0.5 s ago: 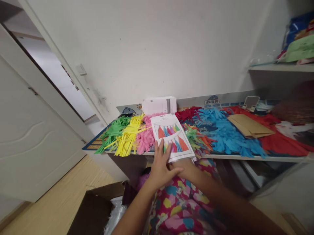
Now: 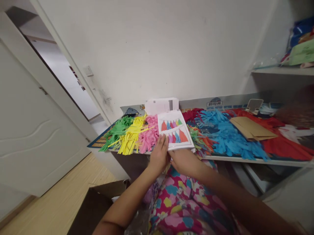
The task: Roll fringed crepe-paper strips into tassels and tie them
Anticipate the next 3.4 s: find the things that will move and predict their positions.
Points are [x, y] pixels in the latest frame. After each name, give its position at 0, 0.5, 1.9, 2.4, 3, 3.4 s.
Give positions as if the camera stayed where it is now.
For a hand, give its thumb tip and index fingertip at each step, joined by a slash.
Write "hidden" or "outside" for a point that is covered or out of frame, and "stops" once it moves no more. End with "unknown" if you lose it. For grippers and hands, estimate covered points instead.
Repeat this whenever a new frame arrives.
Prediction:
white envelope with tassel garland picture: [175, 131] [167, 129] [188, 136] stops
multicolored bundle of paper tassels: [200, 140] [191, 140] [216, 160] [212, 158] [205, 158] [222, 156]
left hand: [166, 152]/[169, 139] [162, 141]/[160, 129] [191, 150]/[190, 141] [191, 152]/[189, 141] [190, 153]/[189, 142] [195, 155]/[191, 142]
right hand: [171, 162]/[165, 151] [186, 139]/[188, 131] [206, 159]/[199, 153] [211, 158]/[203, 149] [207, 162]/[200, 149] [213, 146]/[213, 148]

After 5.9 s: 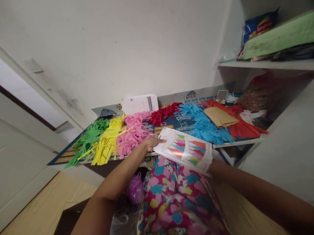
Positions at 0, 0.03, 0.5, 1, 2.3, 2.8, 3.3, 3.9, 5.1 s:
white envelope with tassel garland picture: [184, 149] [185, 150] [172, 145] [183, 163] [188, 165] [189, 168] [181, 171] [174, 174] [177, 181]
left hand: [168, 142]/[169, 141] [168, 142]/[169, 141] [158, 144]/[159, 139] unknown

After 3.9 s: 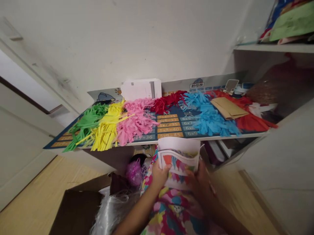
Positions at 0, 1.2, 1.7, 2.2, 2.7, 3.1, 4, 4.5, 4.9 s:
white envelope with tassel garland picture: [178, 163] [183, 170] [183, 170] [183, 169] [182, 170] [179, 169] [182, 170] [181, 168] [179, 168]
left hand: [170, 162]/[167, 159] [175, 165]/[172, 163] [174, 164]/[172, 163] [176, 164]/[174, 168] [176, 166]/[173, 168] [172, 148]/[172, 149] [175, 155]/[172, 153] [155, 150]/[157, 144] [159, 163]/[159, 154]
right hand: [187, 169]/[189, 160] [194, 162]/[196, 156] [198, 147]/[202, 143] [198, 149]/[199, 151] [189, 151]/[185, 144] [186, 149]/[191, 152] unknown

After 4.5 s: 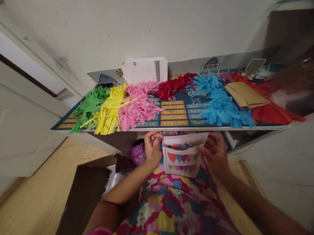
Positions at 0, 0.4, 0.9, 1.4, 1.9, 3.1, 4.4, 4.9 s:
white envelope with tassel garland picture: [183, 157] [181, 156] [183, 159] [184, 157] [182, 161] stops
multicolored bundle of paper tassels: [183, 146] [179, 150] [183, 151] [182, 147] [182, 153] hidden hidden hidden
left hand: [156, 139]/[159, 132] [160, 151]/[160, 142] [168, 142]/[167, 140] [171, 140]/[175, 132] [166, 146]/[171, 146] [174, 151]/[175, 144] [178, 152]/[176, 143] [178, 155]/[178, 144]
right hand: [200, 144]/[207, 133] [191, 159]/[200, 144] [200, 151]/[208, 143] [197, 141]/[198, 135] [198, 151]/[193, 147] [176, 151]/[178, 148] unknown

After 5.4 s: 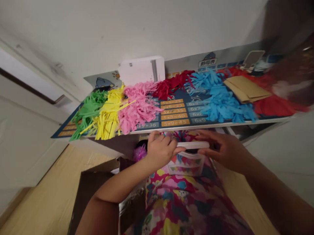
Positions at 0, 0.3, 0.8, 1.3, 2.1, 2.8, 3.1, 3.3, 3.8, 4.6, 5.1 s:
white envelope with tassel garland picture: [186, 159] [188, 159] [193, 159] [193, 161] [193, 160] [194, 160] [193, 161] [194, 160] [194, 160] [194, 161] [197, 160]
left hand: [185, 148]/[174, 143] [188, 156]/[181, 135] [197, 156]/[200, 139] [199, 151]/[207, 143] [200, 151]/[206, 145] [203, 152]/[208, 147] [202, 152]/[207, 147] [203, 152]/[208, 147] [201, 151]/[208, 148] [198, 154]/[203, 150] [199, 157]/[204, 152]
right hand: [196, 151]/[195, 135] [195, 150]/[195, 151] [196, 151]/[197, 156] [195, 153]/[194, 153] [194, 153]/[194, 154] [198, 152]/[194, 152] [196, 153]/[194, 153] [196, 153]/[195, 153] [196, 153]/[194, 153] [194, 155]/[192, 149] [199, 155]/[193, 147]

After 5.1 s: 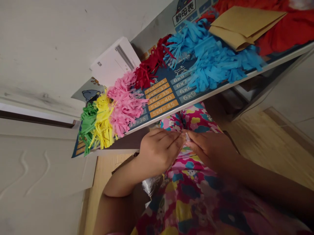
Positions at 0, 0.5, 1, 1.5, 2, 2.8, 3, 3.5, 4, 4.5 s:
left hand: [183, 145]/[187, 139] [183, 147]/[186, 140] [181, 150]/[185, 142] [181, 151]/[183, 145] [176, 152]/[181, 144] [181, 155]/[182, 149] [179, 156]/[181, 151] [180, 160]/[186, 150] [183, 158]/[188, 149] [182, 155]/[182, 148]
right hand: [189, 140]/[183, 132] [188, 142]/[185, 136] [188, 145]/[185, 141] [188, 145]/[184, 142] [188, 146]/[185, 142] [189, 150]/[186, 140] stops

